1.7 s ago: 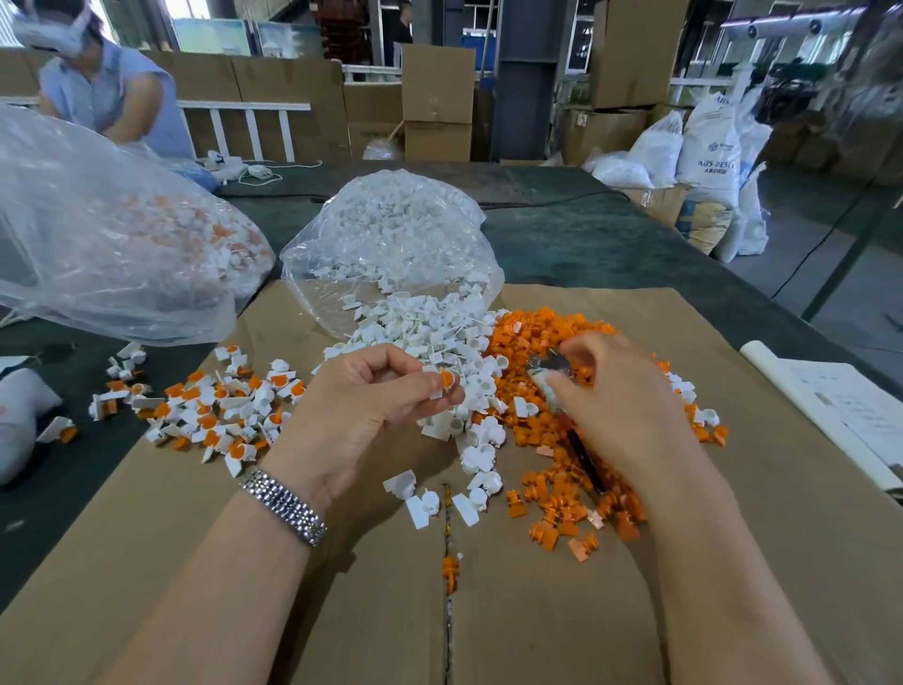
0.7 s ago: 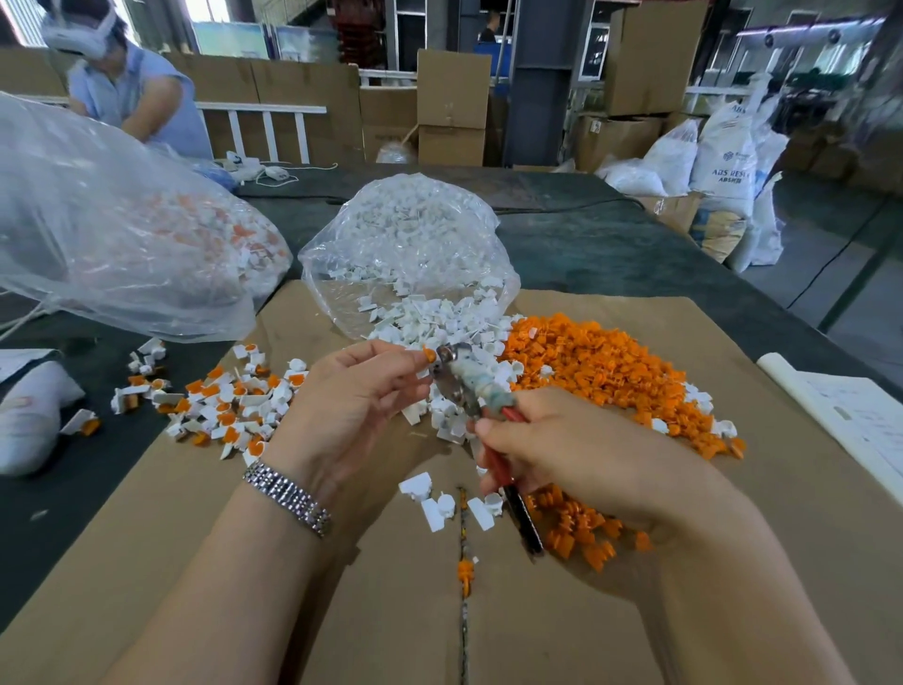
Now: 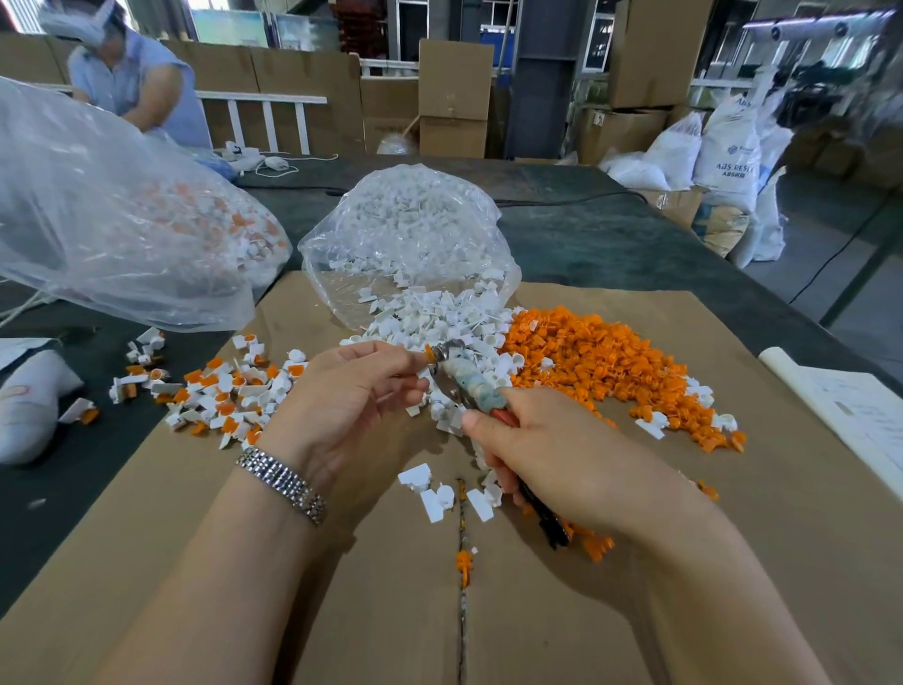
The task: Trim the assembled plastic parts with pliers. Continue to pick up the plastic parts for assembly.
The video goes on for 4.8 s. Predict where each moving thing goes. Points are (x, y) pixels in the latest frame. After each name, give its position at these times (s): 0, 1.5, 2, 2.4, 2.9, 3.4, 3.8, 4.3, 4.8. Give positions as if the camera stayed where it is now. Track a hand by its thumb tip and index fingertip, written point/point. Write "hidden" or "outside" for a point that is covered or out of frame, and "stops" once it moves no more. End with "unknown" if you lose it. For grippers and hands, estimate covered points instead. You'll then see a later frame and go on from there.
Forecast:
pliers with red and black handles: (488, 401) (565, 357) (575, 379) (681, 420) stops
white and orange assembled plastic part: (429, 354) (426, 375) hidden hidden hidden hidden hidden hidden hidden
small white plastic part: (492, 452) (492, 452) (492, 452) (495, 453) (448, 414) (475, 368) (480, 349) (475, 362) (470, 356)
small orange plastic clip: hidden hidden hidden hidden hidden (502, 356) (491, 354) stops
left hand: (418, 362)/(423, 369) (427, 361)/(418, 375) (389, 370)/(387, 365) (496, 461)/(499, 440) (491, 432)/(478, 410) (469, 383)/(473, 365) (473, 367)/(475, 354) (472, 377)/(489, 356) (473, 371)/(488, 348)
right hand: (457, 409)/(490, 449) (548, 365)/(580, 374) (546, 390)/(592, 365) (504, 431)/(521, 421) (525, 382)/(514, 377) (513, 352)/(509, 348) (497, 356)/(494, 355) (488, 356)/(493, 364) (485, 361)/(493, 351)

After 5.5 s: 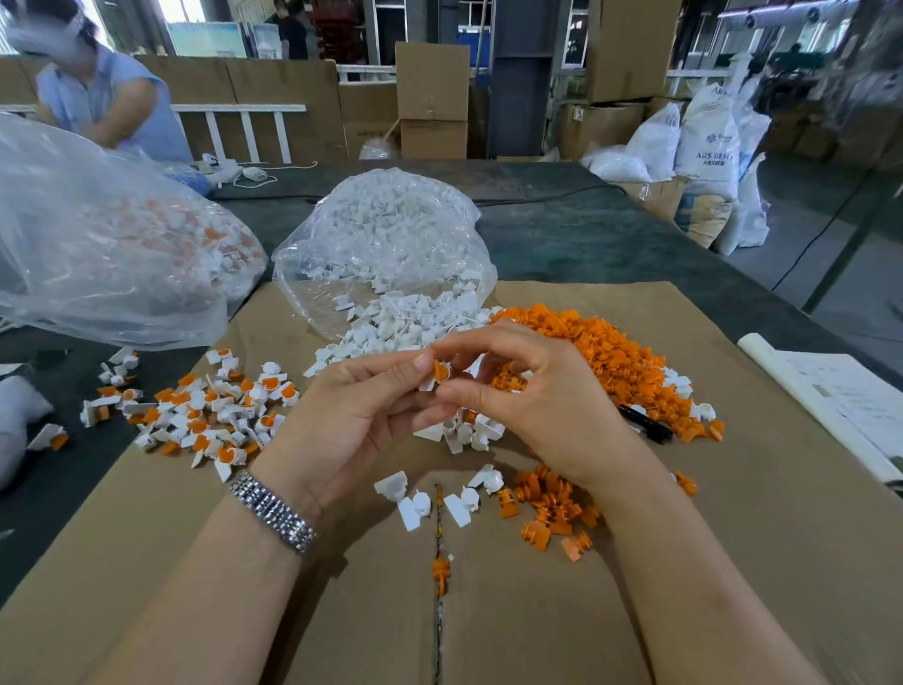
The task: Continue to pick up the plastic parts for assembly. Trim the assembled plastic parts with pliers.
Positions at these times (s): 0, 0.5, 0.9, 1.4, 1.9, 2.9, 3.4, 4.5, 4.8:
pliers with red and black handles: (635, 418) (635, 418) (635, 418) (635, 418) (545, 392) (432, 393) (427, 390) (541, 380) (628, 419)
small white plastic part: (430, 376) (428, 378) (431, 370) (427, 383) (402, 365) (388, 346) (390, 352) hidden hidden
small orange plastic clip: (440, 371) (437, 372) (441, 369) (436, 384) (406, 356) (391, 340) (391, 346) hidden hidden
small white plastic part: (391, 486) (391, 486) (391, 486) (391, 486) (391, 486) (391, 486) (391, 486) (392, 482) (402, 445)
left hand: (429, 363)/(454, 362) (429, 370)/(448, 372) (426, 373)/(432, 367) (430, 395)/(426, 392) (406, 360)/(406, 361) (393, 346)/(391, 350) (392, 358)/(393, 361) (402, 500)/(423, 480) (422, 455)/(420, 447)
right hand: (442, 388)/(436, 350) (439, 382)/(435, 355) (445, 379)/(444, 355) (433, 402)/(433, 368) (536, 404)/(573, 398) (413, 389)/(431, 428) (405, 392)/(450, 425) (518, 396)/(554, 365) (536, 498)/(516, 466)

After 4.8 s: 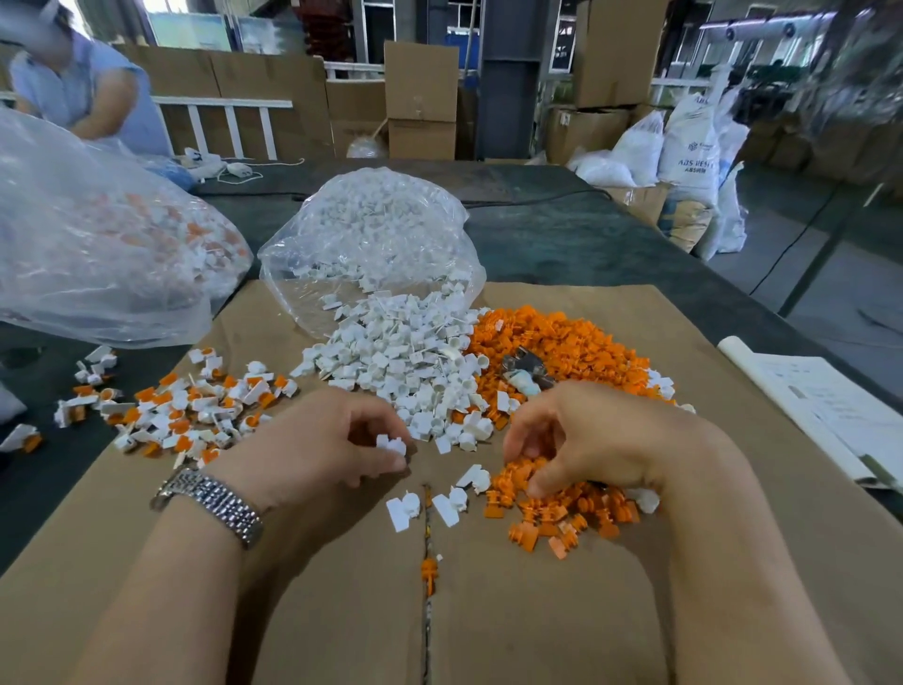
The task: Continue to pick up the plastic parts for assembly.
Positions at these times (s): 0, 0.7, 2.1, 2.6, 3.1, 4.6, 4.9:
pliers with red and black handles: (528, 383) (528, 383) (528, 383) (528, 383) (528, 383) (435, 393) (434, 392)
small white plastic part: (391, 445) (407, 388) (402, 367) (400, 378) (400, 373) (377, 356) (381, 359)
small orange plastic clip: hidden (449, 353) (418, 364) (413, 372) (410, 373) (383, 349) (387, 353)
left hand: (411, 455)/(409, 448) (404, 377)/(417, 374) (402, 372)/(416, 361) (400, 371)/(396, 379) (404, 382)/(399, 385) (382, 352)/(380, 355) (382, 360)/(383, 364)
right hand: (524, 497)/(505, 466) (456, 359)/(446, 349) (415, 383)/(406, 350) (416, 390)/(409, 358) (418, 384)/(411, 359) (411, 405)/(427, 434) (406, 399)/(437, 447)

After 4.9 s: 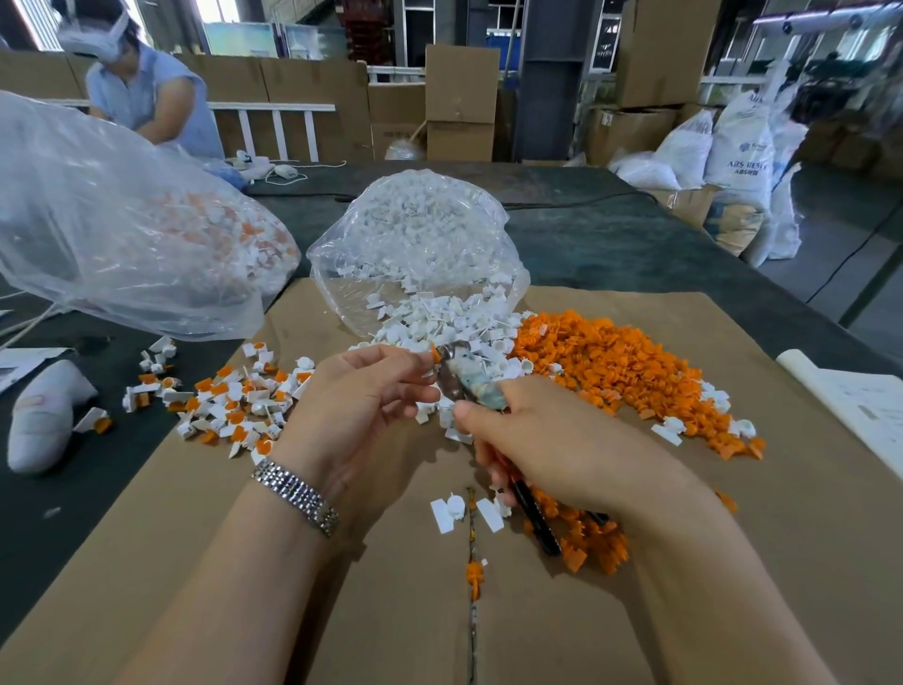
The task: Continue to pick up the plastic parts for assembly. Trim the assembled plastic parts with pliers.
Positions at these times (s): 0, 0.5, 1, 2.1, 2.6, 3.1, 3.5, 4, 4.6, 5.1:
pliers with red and black handles: (485, 395) (485, 398) (580, 379) (654, 437) stops
small white plastic part: (446, 513) (446, 513) (446, 513) (477, 402) (473, 383) (471, 378) (460, 371) (458, 378) (473, 376) (459, 383)
small orange plastic clip: hidden hidden hidden hidden (489, 363) (481, 365) (475, 364) (472, 373) (484, 376) (469, 383)
left hand: (430, 361)/(430, 365) (432, 359)/(427, 366) (373, 377)/(363, 358) (466, 405)/(480, 391) (463, 384)/(486, 367) (462, 380)/(481, 357) (456, 373)/(476, 365) (452, 383)/(481, 373) (472, 381)/(470, 376) (462, 389)/(455, 384)
right hand: (455, 401)/(484, 451) (447, 402)/(478, 450) (558, 388)/(601, 377) (518, 425)/(518, 417) (502, 358)/(499, 358) (481, 368)/(491, 376) (481, 383)/(475, 344) (480, 385)/(471, 354) (481, 389)/(479, 360) (475, 402)/(464, 361)

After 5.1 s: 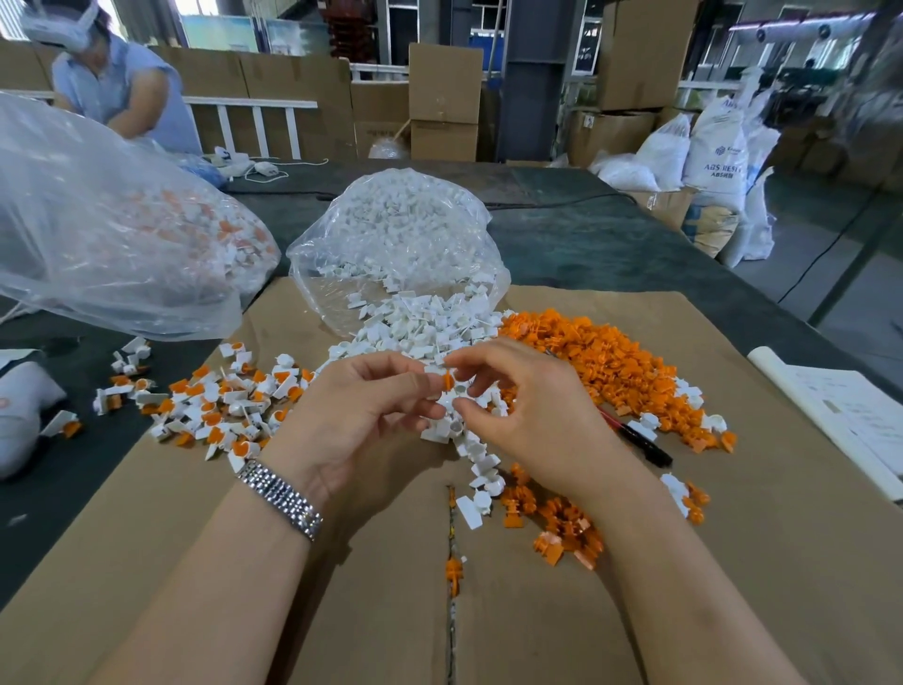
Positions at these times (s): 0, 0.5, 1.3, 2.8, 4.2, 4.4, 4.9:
pliers with red and black handles: (626, 432) (550, 396) (487, 396) (554, 360) (593, 477) stops
small white plastic part: (439, 381) (428, 373) (416, 355) hidden hidden hidden hidden
small orange plastic clip: (449, 381) (436, 366) (422, 348) hidden hidden hidden hidden
small orange plastic clip: hidden hidden hidden hidden (478, 373) (482, 361) (515, 355)
left hand: (441, 388)/(436, 383) (434, 369)/(428, 362) (417, 348)/(418, 347) (318, 357)/(303, 341) (441, 393)/(458, 370) (437, 384)/(457, 364) (405, 386)/(410, 365)
right hand: (455, 401)/(444, 360) (537, 417)/(583, 400) (461, 414)/(465, 430) (524, 367)/(558, 383) (483, 380)/(484, 362) (486, 366)/(489, 348) (515, 358)/(518, 349)

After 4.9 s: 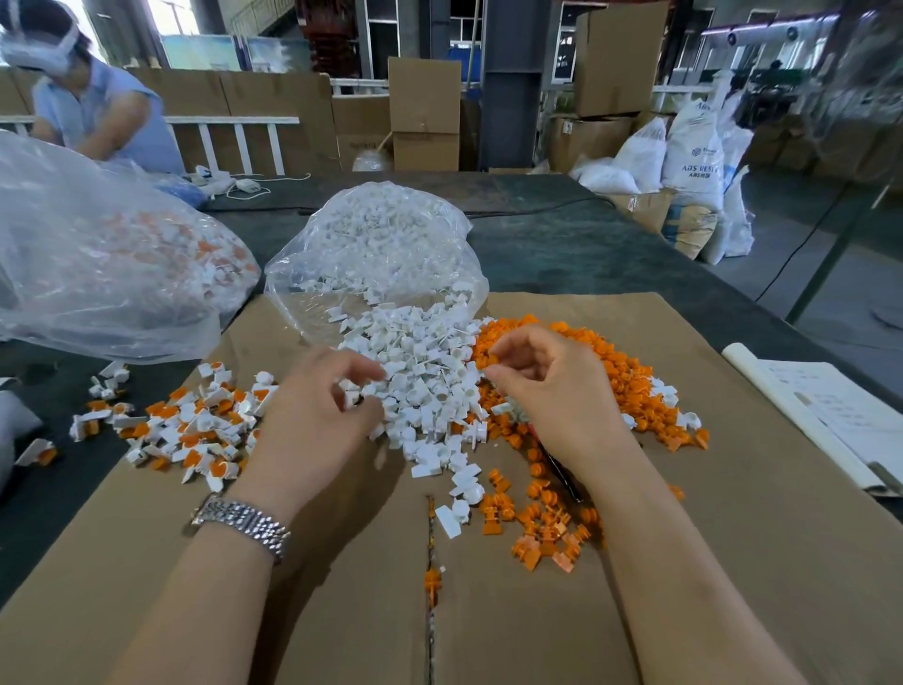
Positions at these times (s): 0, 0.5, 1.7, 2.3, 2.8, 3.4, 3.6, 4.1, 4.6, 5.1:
pliers with red and black handles: (559, 473) (559, 473) (559, 473) (559, 473) (559, 473) (559, 473) (559, 473) (525, 405) (520, 358) (460, 362)
small orange plastic clip: (488, 363) (482, 367) (447, 391) (437, 386) (438, 384) (433, 389) (430, 390) (421, 376) (413, 371) (427, 384)
small white plastic part: hidden (438, 446) (440, 401) (423, 392) (424, 389) (423, 395) (421, 395) (414, 385) (405, 375) (420, 387)
left hand: (381, 399)/(385, 378) (439, 441)/(442, 429) (437, 399)/(438, 382) (420, 397)/(436, 380) (415, 385)/(434, 378) (428, 396)/(424, 391) (426, 397)/(423, 392) (412, 384)/(410, 377) (409, 378)/(401, 372) (423, 391)/(420, 394)
right hand: (488, 366)/(491, 357) (481, 369)/(484, 361) (451, 391)/(448, 388) (445, 397)/(435, 370) (443, 399)/(434, 370) (441, 400)/(429, 379) (438, 401)/(425, 381) (515, 427)/(559, 401) (493, 383)/(481, 364) (428, 380)/(446, 360)

